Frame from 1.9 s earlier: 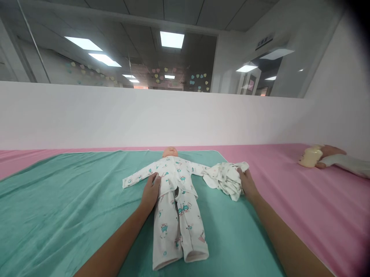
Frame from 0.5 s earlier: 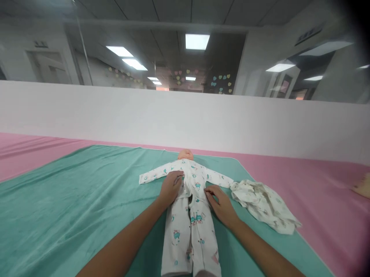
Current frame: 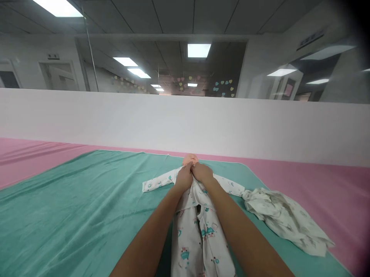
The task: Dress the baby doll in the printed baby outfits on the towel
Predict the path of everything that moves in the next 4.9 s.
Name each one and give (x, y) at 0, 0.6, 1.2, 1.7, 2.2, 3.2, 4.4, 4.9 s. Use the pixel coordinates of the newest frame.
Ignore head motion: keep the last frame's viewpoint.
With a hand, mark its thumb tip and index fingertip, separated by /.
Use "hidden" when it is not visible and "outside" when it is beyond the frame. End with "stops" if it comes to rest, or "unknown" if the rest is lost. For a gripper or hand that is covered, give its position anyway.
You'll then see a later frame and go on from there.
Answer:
white printed baby shirt: (194, 187) (195, 188) (195, 186) (196, 186) (196, 187) (197, 183) (196, 184) (213, 188)
left hand: (190, 172)/(193, 163) (191, 176)/(197, 172) (188, 183)/(196, 175) (191, 183)/(197, 175) (191, 182)/(197, 177) (187, 194)/(199, 188) (189, 193)/(198, 194) (168, 186)/(174, 184)
right hand: (193, 166)/(196, 170) (195, 174)/(198, 179) (201, 178)/(201, 183) (199, 179)/(198, 182) (199, 179)/(200, 182) (198, 195)/(200, 196) (203, 192)/(203, 197) (230, 190)/(229, 196)

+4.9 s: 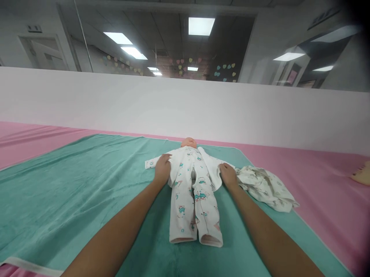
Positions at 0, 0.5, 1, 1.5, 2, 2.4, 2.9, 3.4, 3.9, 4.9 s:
white printed baby shirt: (206, 164) (212, 167) (167, 167) (167, 170) (171, 171) (169, 172) (170, 169) (172, 171) (170, 170) (218, 175)
left hand: (167, 163)/(172, 161) (140, 165)/(144, 162) (174, 156)/(171, 151) (170, 156)/(170, 153) (170, 157)/(170, 157) (163, 157)/(165, 157) (160, 157)/(162, 154) (163, 158)/(165, 151) (161, 161)/(163, 157) (211, 162)/(208, 157)

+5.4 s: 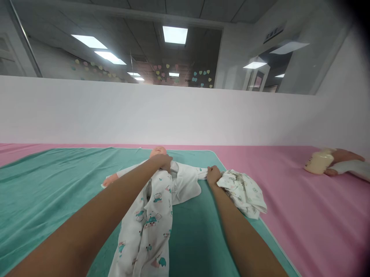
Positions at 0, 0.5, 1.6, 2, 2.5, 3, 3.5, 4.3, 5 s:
white printed baby shirt: (186, 182) hidden (184, 185) (181, 189) (171, 193) stops
white printed baby pants: (148, 225) (148, 225) (148, 225) (148, 225) (135, 228) (134, 238) (135, 244) stops
baby doll: (158, 166) (155, 167) (150, 170) (155, 173) stops

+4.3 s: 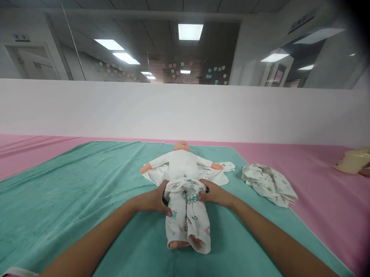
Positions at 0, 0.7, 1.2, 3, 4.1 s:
white printed baby pants: (187, 211) (188, 211) (184, 226) outside (172, 242)
left hand: (172, 212)/(175, 184) (174, 194)/(167, 197) (174, 248)/(177, 198) outside (186, 218)/(188, 203)
right hand: (198, 199)/(195, 187) (199, 197)/(202, 195) (197, 253)/(187, 200) outside (177, 152)/(175, 158)

